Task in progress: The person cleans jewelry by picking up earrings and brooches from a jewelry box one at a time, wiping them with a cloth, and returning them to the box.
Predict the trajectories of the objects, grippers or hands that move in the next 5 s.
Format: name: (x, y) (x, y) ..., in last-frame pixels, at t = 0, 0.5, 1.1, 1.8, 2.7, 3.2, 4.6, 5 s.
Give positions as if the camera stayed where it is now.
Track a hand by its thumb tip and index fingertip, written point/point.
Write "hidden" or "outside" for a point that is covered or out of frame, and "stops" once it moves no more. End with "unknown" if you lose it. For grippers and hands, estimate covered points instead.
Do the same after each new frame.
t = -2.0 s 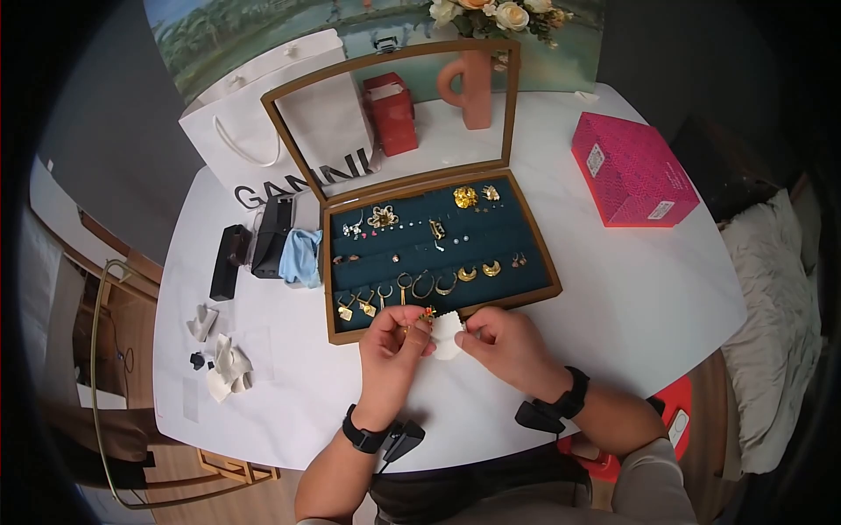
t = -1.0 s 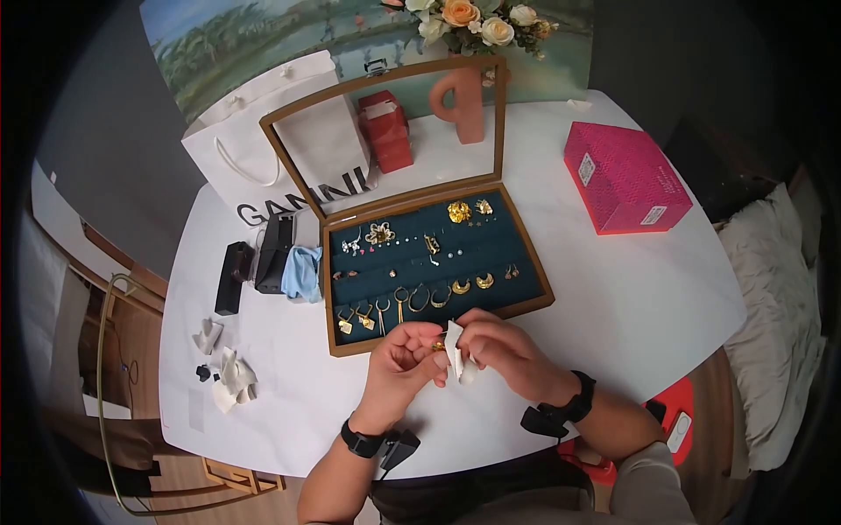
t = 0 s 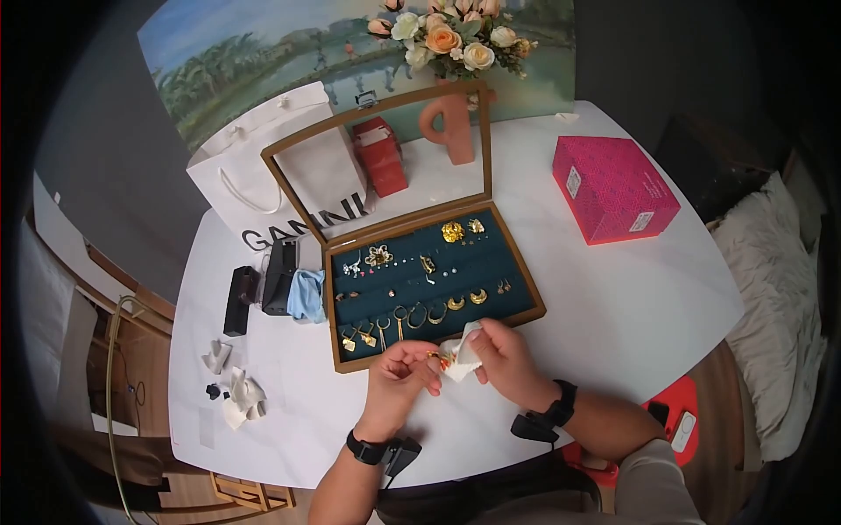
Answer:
gold brooch with red and orange beads: (444, 360) (440, 355) (436, 349) (434, 345) (439, 349) (445, 356) hidden (449, 375)
right hand: (471, 334)/(471, 350) (450, 358)/(454, 364) (463, 338)/(458, 356) (449, 362)/(457, 364) (454, 352)/(460, 357) (459, 346)/(459, 351) (450, 361)/(452, 364) (451, 356)/(451, 360)

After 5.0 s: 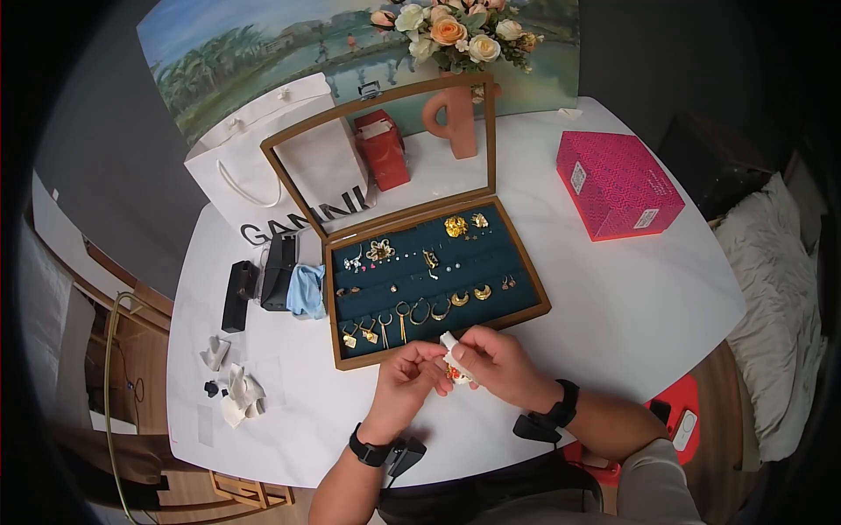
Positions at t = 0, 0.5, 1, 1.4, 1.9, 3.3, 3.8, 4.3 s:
gold brooch with red and orange beads: (453, 373) (458, 375) (457, 382) (452, 378) (452, 386) (450, 364) (449, 359) (451, 355)
small white polishing cloth: (456, 357) (458, 354) (458, 360) (458, 357) (456, 368) (462, 345) (469, 335) (464, 350)
left hand: (441, 363)/(446, 352) (444, 362)/(443, 356) (447, 364)/(442, 357) (444, 361)/(438, 352) (438, 357)/(434, 350) (451, 380)/(443, 363) (448, 385)/(449, 372) (434, 361)/(450, 353)
right hand: (456, 353)/(456, 357) (458, 352)/(460, 358) (455, 354)/(459, 360) (458, 350)/(460, 359) (452, 362)/(460, 366) (467, 337)/(474, 345) (476, 326)/(478, 338) (467, 337)/(461, 346)

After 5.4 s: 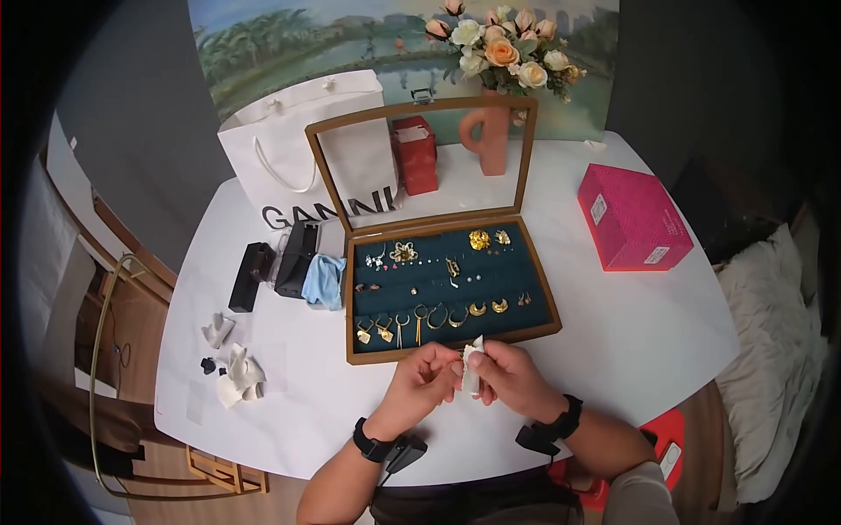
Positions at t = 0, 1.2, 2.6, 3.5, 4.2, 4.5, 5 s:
left hand: (457, 369)/(460, 364) (455, 368)/(460, 370) (451, 357)/(458, 345) (447, 358)/(453, 353) (452, 371)/(462, 362) (454, 370)/(465, 360) (457, 371)/(465, 368)
right hand: (474, 355)/(467, 370) (479, 353)/(475, 364) (492, 342)/(479, 357) (482, 369)/(459, 358) (474, 362)/(468, 334) (477, 357)/(485, 353) (478, 357)/(479, 369)

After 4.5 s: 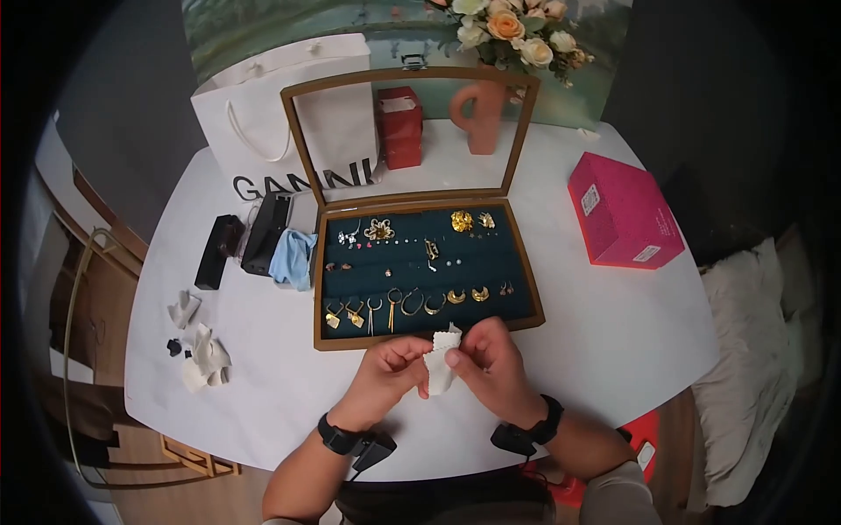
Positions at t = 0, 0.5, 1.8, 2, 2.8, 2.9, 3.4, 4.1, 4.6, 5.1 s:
small white polishing cloth: (442, 358) (443, 363) (446, 362) (443, 363) (469, 375) (467, 373) (467, 368) (469, 366) (482, 369) (472, 371)
left hand: (430, 364)/(441, 354) (432, 364)/(441, 362) (434, 377)/(442, 365) (433, 374)/(440, 362) (456, 381)/(462, 381) (456, 377)/(458, 379) (454, 367)/(455, 366) (456, 372)/(459, 361) (458, 373)/(460, 368) (448, 368)/(449, 367)
right hand: (455, 351)/(463, 346) (456, 351)/(456, 363) (442, 352)/(446, 365) (442, 353)/(445, 366) (466, 359)/(466, 379) (466, 358)/(466, 377) (469, 356)/(471, 374) (473, 355)/(473, 361) (484, 356)/(487, 362) (473, 363)/(483, 369)

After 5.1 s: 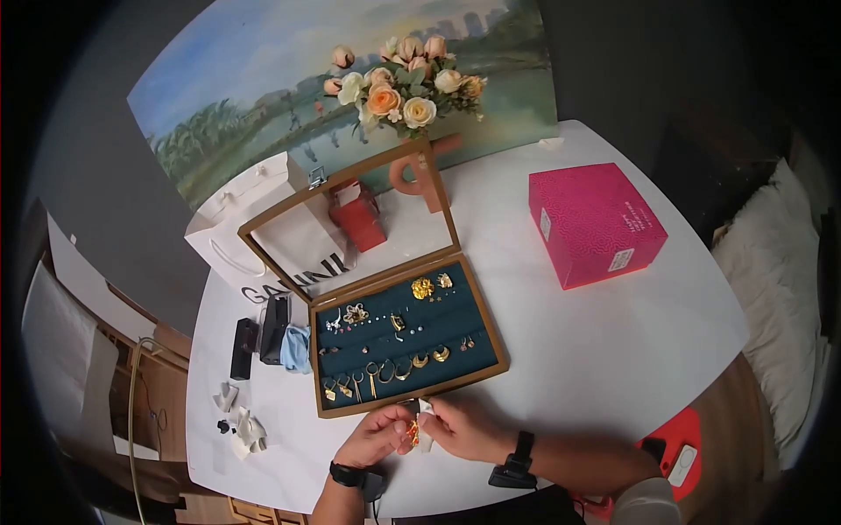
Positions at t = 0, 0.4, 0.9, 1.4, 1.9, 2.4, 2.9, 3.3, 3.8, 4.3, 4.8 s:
right hand: (422, 420)/(437, 423) (417, 422)/(424, 423) (421, 417)/(425, 425) (421, 419)/(423, 427) (421, 419)/(426, 426) (426, 419)/(435, 427) (438, 401)/(438, 415) (430, 421)/(428, 421) (443, 403)/(435, 425) (448, 415)/(434, 431) (424, 433)/(422, 429)

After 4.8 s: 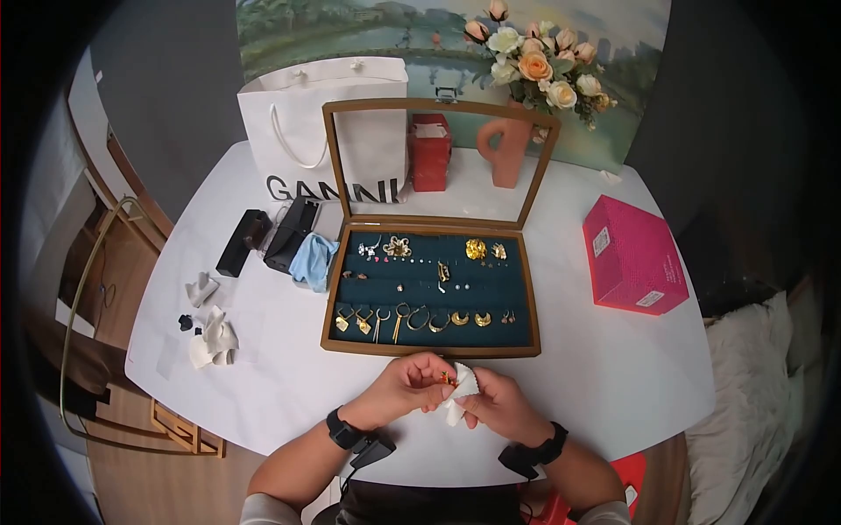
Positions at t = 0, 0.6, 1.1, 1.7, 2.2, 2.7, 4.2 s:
right hand: (460, 395)/(454, 390) (465, 385)/(459, 387) (472, 376)/(468, 380) (459, 388)/(464, 395) (465, 381)/(463, 392) (470, 376)/(467, 387) (469, 379)/(468, 394)

